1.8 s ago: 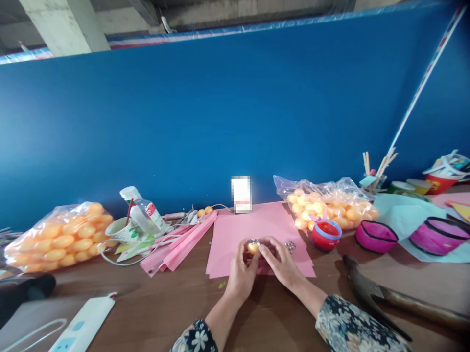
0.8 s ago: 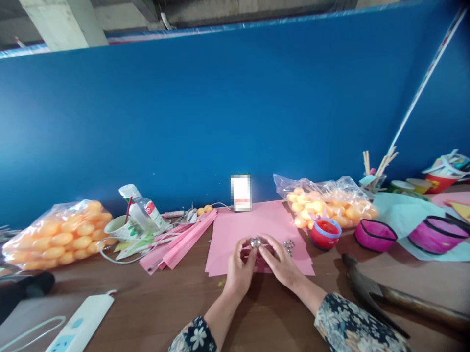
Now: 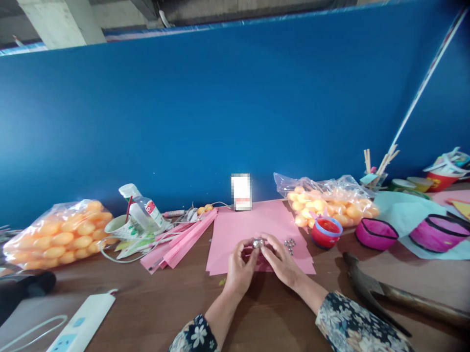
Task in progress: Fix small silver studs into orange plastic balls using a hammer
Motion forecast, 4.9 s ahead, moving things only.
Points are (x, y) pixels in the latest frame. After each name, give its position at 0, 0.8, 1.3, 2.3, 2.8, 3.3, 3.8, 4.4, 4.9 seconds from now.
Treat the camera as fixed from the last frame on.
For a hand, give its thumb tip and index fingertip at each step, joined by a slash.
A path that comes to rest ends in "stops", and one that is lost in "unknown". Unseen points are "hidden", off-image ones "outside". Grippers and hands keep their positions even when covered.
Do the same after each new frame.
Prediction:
right hand: (264, 246)/(258, 234) (265, 243)/(258, 237) (263, 247)/(256, 236) (261, 249)/(258, 236) (258, 251)/(260, 238) (262, 246)/(259, 240) (262, 245)/(261, 241) (264, 244)/(260, 241) (279, 227)/(274, 226)

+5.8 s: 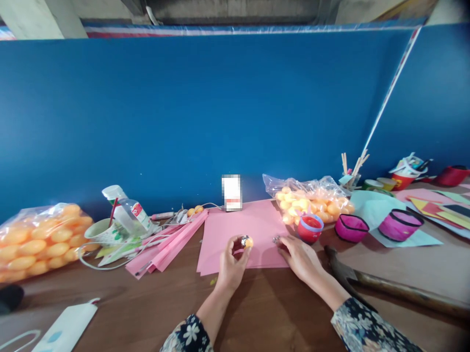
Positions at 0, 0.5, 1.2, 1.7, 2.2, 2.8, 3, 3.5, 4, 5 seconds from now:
small silver stud: hidden hidden hidden (263, 250) (251, 245) stops
right hand: (282, 248)/(279, 248) (282, 248)/(281, 248) (283, 248)/(278, 248) (266, 250)/(263, 251) (255, 244)/(254, 248) (255, 243)/(254, 247) (255, 243)/(254, 247) stops

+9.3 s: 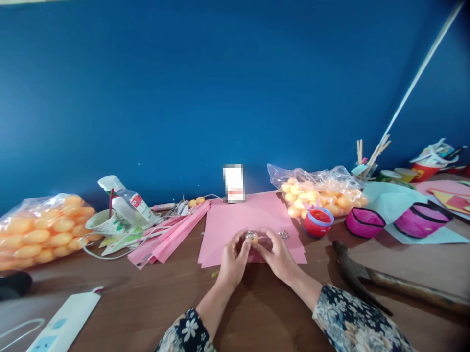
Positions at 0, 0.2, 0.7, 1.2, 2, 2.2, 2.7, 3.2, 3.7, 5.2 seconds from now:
right hand: (255, 243)/(254, 233) (254, 245)/(254, 234) (256, 246)/(252, 234) (256, 241)/(254, 233) (257, 245)/(254, 233) (256, 245)/(254, 234) (259, 239)/(258, 229) (259, 240)/(257, 229) (281, 222)/(277, 218) (288, 229)/(285, 230)

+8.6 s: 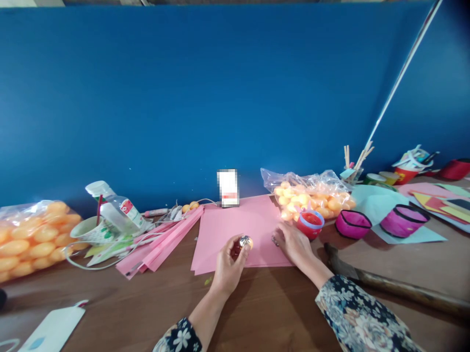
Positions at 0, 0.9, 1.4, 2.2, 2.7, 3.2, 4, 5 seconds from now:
right hand: (278, 234)/(278, 235) (278, 233)/(278, 234) (278, 233)/(278, 235) (256, 241)/(251, 241) (256, 241)/(253, 242) (253, 242)/(252, 245) stops

